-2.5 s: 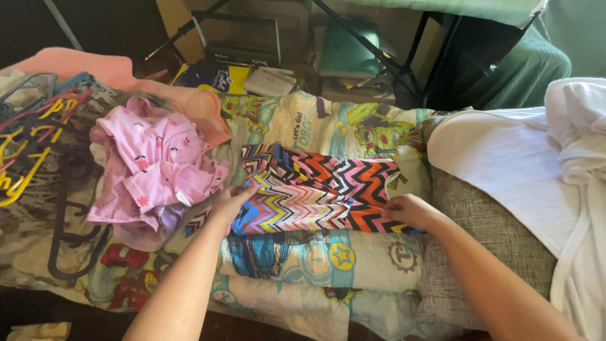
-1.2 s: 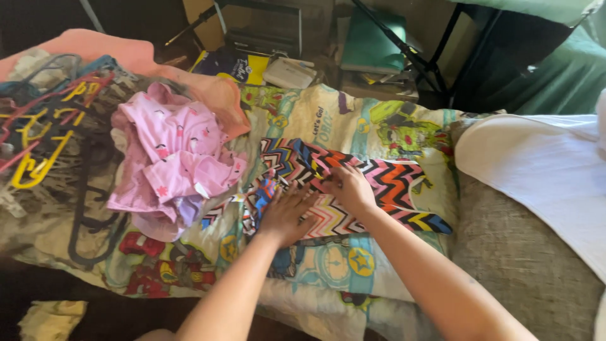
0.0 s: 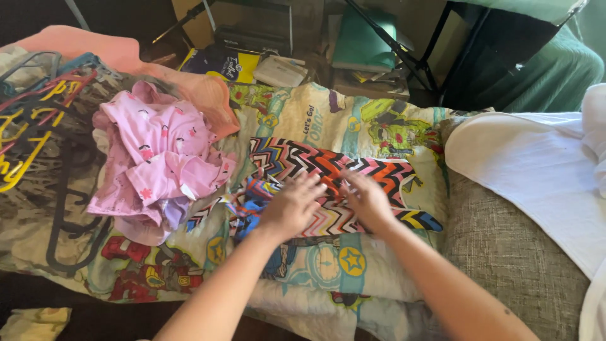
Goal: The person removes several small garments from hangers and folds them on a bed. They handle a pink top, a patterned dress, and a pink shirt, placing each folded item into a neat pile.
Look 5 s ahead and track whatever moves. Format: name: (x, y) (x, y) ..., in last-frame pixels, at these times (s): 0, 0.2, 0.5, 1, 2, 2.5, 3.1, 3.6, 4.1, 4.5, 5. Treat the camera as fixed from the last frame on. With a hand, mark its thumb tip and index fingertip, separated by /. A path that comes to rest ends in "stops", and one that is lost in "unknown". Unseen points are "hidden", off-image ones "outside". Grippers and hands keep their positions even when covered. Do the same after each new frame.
multicolored zigzag dress: (331, 189) (330, 186) (331, 186) (332, 192) (339, 210) (329, 204) (329, 208) (338, 206) (336, 206) (334, 208) (339, 206)
left hand: (313, 199)/(316, 182) (327, 214)/(327, 190) (307, 157)/(317, 140) (291, 146)/(295, 138) (321, 214)/(322, 193) (244, 161)/(257, 163) (280, 191)/(282, 180) (331, 206)/(326, 183) (332, 208)/(320, 183) (328, 209)/(320, 187) (339, 195)/(319, 172)
right hand: (343, 189)/(342, 172) (375, 164)/(380, 151) (377, 166)/(376, 151) (392, 170)/(392, 162) (321, 181)/(321, 175) (346, 167)/(342, 164) (349, 205)/(347, 185) (366, 200)/(361, 183) (404, 194)/(416, 200) (332, 197)/(337, 178) (407, 189)/(427, 195)

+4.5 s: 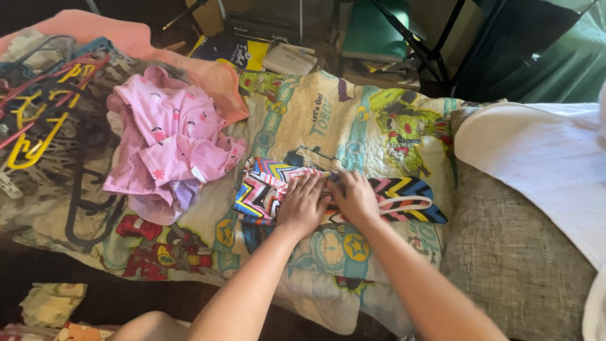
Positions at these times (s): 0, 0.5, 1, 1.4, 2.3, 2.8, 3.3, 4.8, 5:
multicolored zigzag dress: (333, 197) (339, 196) (341, 195) (335, 196) (339, 196) (342, 192) (347, 196) (383, 194) (386, 194)
left hand: (328, 198)/(320, 177) (339, 184)/(319, 161) (347, 172)/(342, 163) (291, 192)/(298, 187) (274, 201)/(259, 173) (255, 208)/(262, 195) (249, 171)/(254, 166) (344, 193)/(343, 167) (345, 201)/(348, 177)
right hand: (331, 186)/(337, 168) (408, 180)/(428, 187) (401, 194)/(404, 199) (407, 186)/(409, 185) (277, 207)/(277, 176) (328, 217)/(317, 191) (289, 189)/(298, 159) (348, 181)/(350, 166) (341, 187)/(344, 161)

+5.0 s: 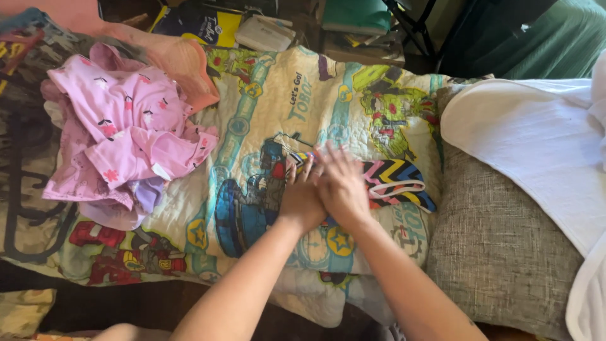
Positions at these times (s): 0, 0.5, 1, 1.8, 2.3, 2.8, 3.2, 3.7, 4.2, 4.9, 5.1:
multicolored zigzag dress: (371, 185) (370, 181) (361, 185) (340, 182) (328, 177) (306, 189) (311, 187) (318, 185) (320, 183) (316, 176) (313, 177)
left hand: (328, 193)/(331, 167) (333, 196)/(328, 164) (343, 198)/(339, 166) (296, 163)/(277, 143) (340, 193)/(334, 165) (294, 161)/(280, 149) (298, 173)/(275, 164) (286, 156)/(271, 144) (304, 175)/(298, 173) (280, 154)/(278, 153) (278, 155)/(278, 156)
right hand: (323, 179)/(326, 150) (317, 186)/(324, 160) (352, 171)/(365, 144) (386, 172)/(385, 172) (349, 151)/(347, 143) (300, 182)/(296, 162) (305, 154)/(307, 133) (317, 173)/(318, 164) (312, 159)/(306, 142) (316, 136)/(328, 137) (323, 159)/(329, 160)

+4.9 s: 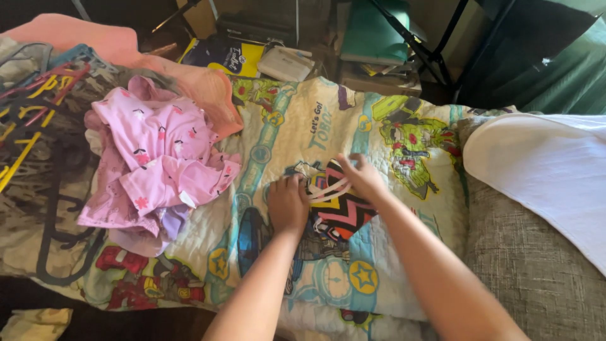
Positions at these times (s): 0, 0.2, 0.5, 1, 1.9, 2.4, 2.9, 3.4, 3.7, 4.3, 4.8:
multicolored zigzag dress: (338, 204) (336, 205) (344, 203) (401, 109) (398, 136) (408, 149) stops
pink dress with flower print: (161, 150) (161, 150) (161, 150) (161, 150) (161, 150) (161, 150) (161, 150) (161, 150) (160, 148) (261, 168) (361, 145)
left hand: (303, 182)/(300, 180) (301, 182)/(300, 182) (284, 178)/(286, 175) (298, 182)/(299, 181) (307, 186)/(305, 184) (312, 183)/(308, 167) (304, 190)/(303, 180) (211, 153)/(190, 127) (142, 138)/(108, 128) (308, 117)/(311, 109) (313, 112)/(310, 101)
right hand: (339, 164)/(351, 164) (346, 187)/(351, 187) (350, 181)/(344, 174) (415, 106)/(413, 100) (377, 146)/(385, 126) (353, 189)/(365, 166) (355, 193)/(358, 179) (357, 197)/(359, 181) (354, 194)/(356, 178) (339, 157)/(367, 91) (450, 80)/(461, 55)

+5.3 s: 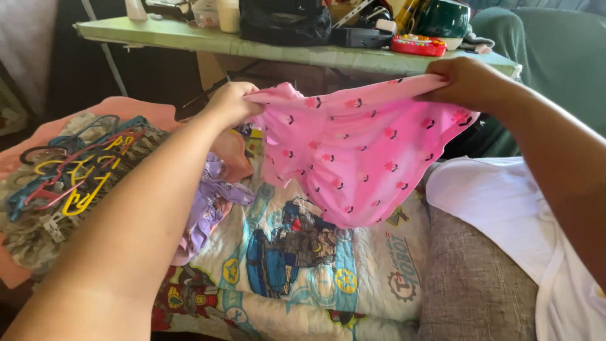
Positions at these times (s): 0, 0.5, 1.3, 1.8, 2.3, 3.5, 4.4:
pink dress with flower print: (350, 147) (360, 142) (339, 139) (328, 226) (318, 218) (320, 208) (318, 205)
left hand: (263, 108)/(263, 100) (250, 76)/(253, 70) (249, 136)/(247, 141) (264, 264)/(273, 236) (305, 262)/(319, 244) (250, 228)/(251, 225) (246, 203)/(241, 204)
right hand: (427, 98)/(431, 85) (474, 66)/(460, 63) (431, 148)/(421, 134) (389, 269)/(383, 263) (328, 248)/(333, 219) (406, 213)/(402, 209) (380, 220)/(387, 213)

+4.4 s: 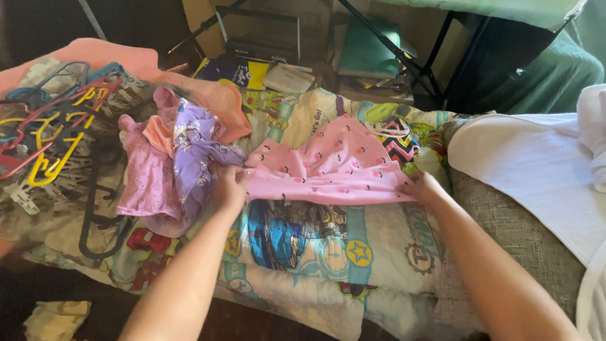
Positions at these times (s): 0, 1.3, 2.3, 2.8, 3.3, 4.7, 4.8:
pink dress with flower print: (327, 172) (330, 198) (323, 195) (338, 200) (322, 202) (321, 209) (322, 208)
left hand: (246, 172)/(241, 173) (305, 212)/(295, 206) (300, 167)/(304, 144) (321, 165)/(313, 137) (281, 180)/(282, 170) (269, 194)/(270, 189) (271, 195)/(269, 191)
right hand: (397, 189)/(404, 181) (395, 183)/(397, 173) (357, 170)/(362, 149) (347, 143)/(347, 135) (389, 162)/(385, 151) (375, 189)/(378, 177) (373, 190)/(373, 174)

